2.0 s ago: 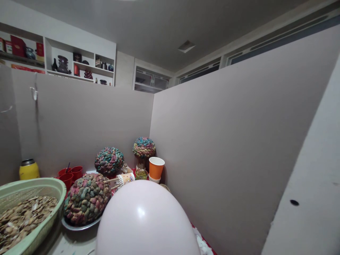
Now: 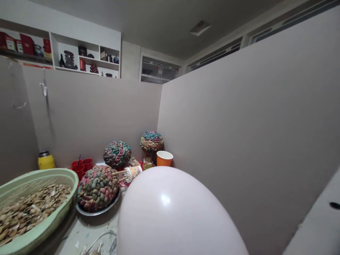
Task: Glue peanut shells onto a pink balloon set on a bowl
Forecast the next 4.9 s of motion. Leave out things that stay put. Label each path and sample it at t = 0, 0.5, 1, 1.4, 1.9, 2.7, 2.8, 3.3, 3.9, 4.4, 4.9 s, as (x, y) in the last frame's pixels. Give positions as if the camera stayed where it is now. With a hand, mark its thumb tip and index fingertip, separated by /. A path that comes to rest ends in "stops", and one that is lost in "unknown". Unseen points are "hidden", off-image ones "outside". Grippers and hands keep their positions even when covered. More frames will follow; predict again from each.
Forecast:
pink balloon: hidden (147, 177) (147, 183) (142, 177) (141, 172) (143, 181) (142, 178) (150, 174) (152, 173) (148, 174) (146, 172)

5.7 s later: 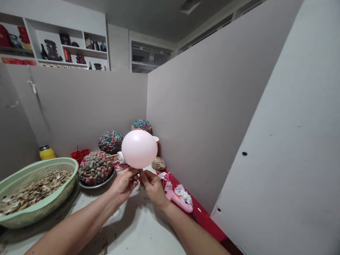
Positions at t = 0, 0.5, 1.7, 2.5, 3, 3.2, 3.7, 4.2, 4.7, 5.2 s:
pink balloon: (139, 149) (125, 151) (131, 147) (129, 149) (132, 150) (130, 150) (144, 156) (147, 179) (146, 181) (144, 183)
left hand: (141, 170)/(138, 170) (139, 168)/(136, 167) (136, 166)/(134, 165) (139, 167)/(136, 168) (139, 169)/(137, 169) (139, 170)/(136, 169) (136, 170)/(132, 171) (134, 176)/(133, 171) (135, 179)/(131, 172) (134, 180)/(131, 174)
right hand: (140, 172)/(141, 182) (142, 170)/(144, 180) (139, 172)/(138, 179) (139, 172)/(139, 179) (140, 172)/(142, 182) (141, 174)/(140, 181) (137, 178)/(133, 177) (136, 182)/(136, 181) (136, 184)/(134, 182) (137, 186)/(134, 184)

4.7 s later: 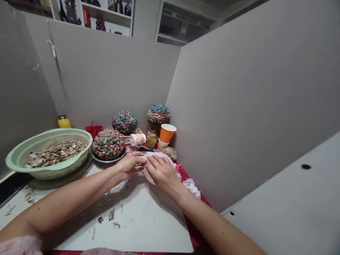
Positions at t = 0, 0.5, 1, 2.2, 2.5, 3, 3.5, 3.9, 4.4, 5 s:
pink balloon: (158, 166) (156, 168) (156, 168) (153, 188) (158, 192) (162, 193) (161, 190) (162, 190) (160, 190) (154, 167)
left hand: (148, 162)/(143, 155) (147, 163)/(143, 157) (145, 163)/(145, 160) (147, 183)/(140, 185) (151, 182)/(148, 190) (154, 185)/(156, 188) (154, 181)/(157, 172) (156, 181)/(157, 169) (153, 175)/(153, 166) (148, 162)/(149, 159)
right hand: (147, 167)/(145, 164) (148, 169)/(145, 167) (149, 168)/(146, 166) (151, 167)/(152, 173) (158, 175)/(156, 177) (159, 185)/(158, 179) (159, 182)/(160, 171) (159, 181)/(160, 170) (158, 172)/(160, 166) (153, 167)/(149, 170)

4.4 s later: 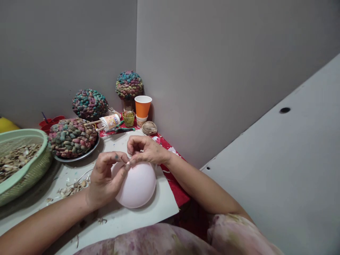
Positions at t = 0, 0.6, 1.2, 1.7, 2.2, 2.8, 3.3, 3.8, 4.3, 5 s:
pink balloon: (135, 183) (123, 160) (131, 157) (135, 158) (135, 157) (127, 161) (123, 164) (118, 162) (114, 165) (115, 163)
left hand: (126, 166)/(120, 160) (116, 153)/(113, 152) (128, 158)/(118, 155) (132, 160)/(124, 157) (131, 165)/(127, 167) (131, 168)/(134, 169) (133, 173)/(137, 170) (132, 174)/(135, 175) (132, 171)/(136, 174) (133, 171)/(138, 172)
right hand: (128, 165)/(133, 153) (120, 161)/(117, 165) (129, 161)/(124, 164) (134, 164)/(128, 163) (136, 166)/(131, 169) (139, 173)/(138, 175) (140, 172)/(141, 173) (140, 177)/(142, 178) (133, 174)/(136, 170) (138, 172)/(141, 176)

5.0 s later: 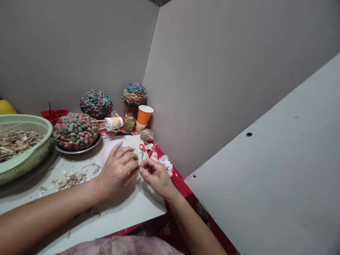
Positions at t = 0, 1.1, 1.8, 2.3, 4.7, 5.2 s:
pink balloon: (119, 157) (123, 129) (122, 129) (128, 121) (110, 139) (112, 191)
left hand: (135, 166)/(139, 168) (128, 166)/(129, 171) (127, 144)/(126, 142) (131, 141)/(128, 142) unknown
right hand: (139, 168)/(141, 172) (134, 142)/(135, 147) (126, 144)/(122, 144) (128, 145)/(127, 149) (135, 147)/(134, 151) (131, 155)/(127, 156)

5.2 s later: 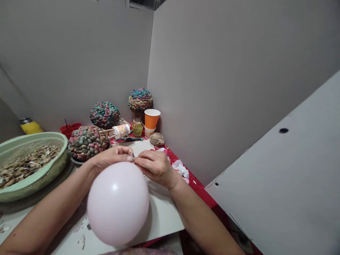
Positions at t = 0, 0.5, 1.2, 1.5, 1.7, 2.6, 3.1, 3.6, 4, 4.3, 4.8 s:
pink balloon: (118, 203) (120, 204) (116, 203) (123, 200) (122, 198) (129, 195) (131, 182) (128, 169) (132, 180) (134, 182) (131, 172)
left hand: (134, 159)/(131, 157) (137, 164)/(133, 160) (136, 163)/(135, 162) (135, 161)/(133, 160) (135, 158)/(135, 157) (138, 160)/(130, 153) (135, 160)/(134, 159) (135, 160)/(137, 163) (138, 158)/(136, 158) (132, 157)/(135, 158) (138, 157)/(138, 157)
right hand: (136, 165)/(133, 165) (138, 162)/(135, 163) (141, 160)/(137, 161) (142, 160)/(138, 160) (142, 161)/(137, 159) (140, 159)/(136, 160) (137, 161)/(136, 161) (140, 160)/(137, 162) (141, 160)/(141, 164) (142, 160)/(145, 161) (142, 159)/(141, 162)

